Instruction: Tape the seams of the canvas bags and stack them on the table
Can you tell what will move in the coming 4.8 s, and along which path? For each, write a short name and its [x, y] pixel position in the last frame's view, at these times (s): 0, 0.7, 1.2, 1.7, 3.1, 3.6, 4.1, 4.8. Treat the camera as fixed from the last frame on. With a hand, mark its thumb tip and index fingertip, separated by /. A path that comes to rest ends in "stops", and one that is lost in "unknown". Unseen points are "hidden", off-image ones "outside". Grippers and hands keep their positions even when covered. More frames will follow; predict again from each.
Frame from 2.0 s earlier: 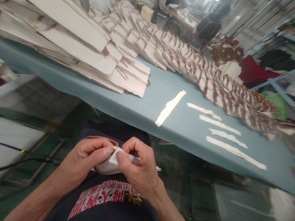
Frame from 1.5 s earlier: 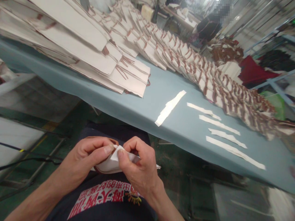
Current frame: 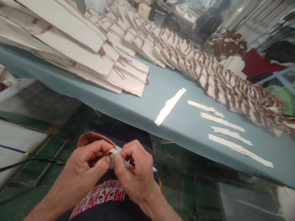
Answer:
cream canvas bag with brown lining: [107, 153] [105, 153] [107, 154] [113, 160] [117, 175] [120, 173] [119, 173] [122, 170]
left hand: [112, 155]/[113, 161] [115, 156]/[117, 163] [116, 158]/[122, 160] [117, 150]/[120, 156] [113, 159]/[110, 168] [119, 153]/[114, 163] [120, 149]/[110, 160] [117, 159]/[117, 161]
right hand: [119, 155]/[122, 165] [119, 156]/[127, 163] [119, 153]/[125, 162] [120, 142]/[124, 151] [123, 157]/[129, 164] [122, 150]/[119, 154] [110, 151]/[123, 151] [125, 148]/[130, 152]

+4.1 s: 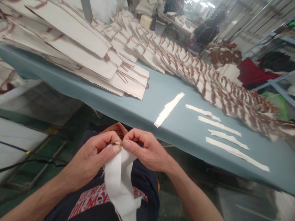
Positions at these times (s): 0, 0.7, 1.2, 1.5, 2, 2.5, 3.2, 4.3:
cream canvas bag with brown lining: [121, 167] [124, 165] [124, 166] [124, 167] [124, 176] [123, 175] [123, 175] [133, 167]
left hand: [123, 145]/[113, 156] [119, 154]/[119, 158] [116, 156]/[111, 165] [113, 154]/[113, 164] [115, 156]/[114, 166] [109, 153]/[109, 169] [105, 162]/[112, 164] [127, 152]/[125, 162]
right hand: [114, 146]/[125, 148] [127, 144]/[131, 149] [126, 148]/[129, 151] [123, 151]/[127, 152] [118, 163]/[129, 164] [120, 165]/[127, 165] [123, 167]/[128, 169] [123, 157]/[142, 162]

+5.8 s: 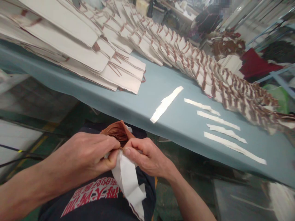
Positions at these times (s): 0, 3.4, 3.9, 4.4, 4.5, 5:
cream canvas bag with brown lining: [124, 167] [118, 171] [122, 170] [123, 170] [124, 170] [126, 178]
left hand: [112, 148]/[111, 160] [94, 169]/[118, 157] [101, 162]/[123, 154] [117, 155]/[108, 170] [118, 158]/[110, 173] [126, 168]/[117, 182]
right hand: [115, 153]/[130, 160] [110, 152]/[117, 158] [122, 149]/[126, 161] [134, 150]/[130, 164] [133, 151]/[130, 165] [121, 165]/[142, 174]

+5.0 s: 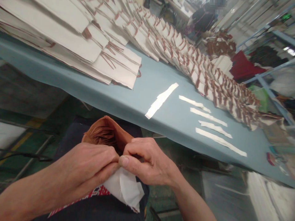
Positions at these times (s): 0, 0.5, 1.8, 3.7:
cream canvas bag with brown lining: [119, 173] [116, 164] [107, 176] hidden
left hand: [119, 163]/[109, 178] [110, 149]/[102, 165] [88, 155]/[88, 178] unknown
right hand: [114, 160]/[136, 169] [117, 148]/[125, 162] [113, 165]/[114, 167] unknown

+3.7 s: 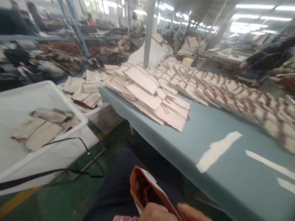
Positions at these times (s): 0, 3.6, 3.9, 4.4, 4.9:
cream canvas bag with brown lining: [142, 79] [144, 60] [153, 67] [254, 134] [182, 184]

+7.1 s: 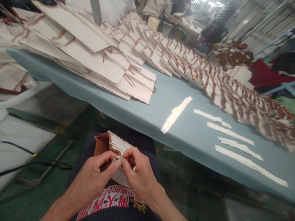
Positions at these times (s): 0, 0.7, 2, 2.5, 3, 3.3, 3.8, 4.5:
cream canvas bag with brown lining: [115, 157] [113, 157] hidden [129, 151] [138, 143] [138, 141] stops

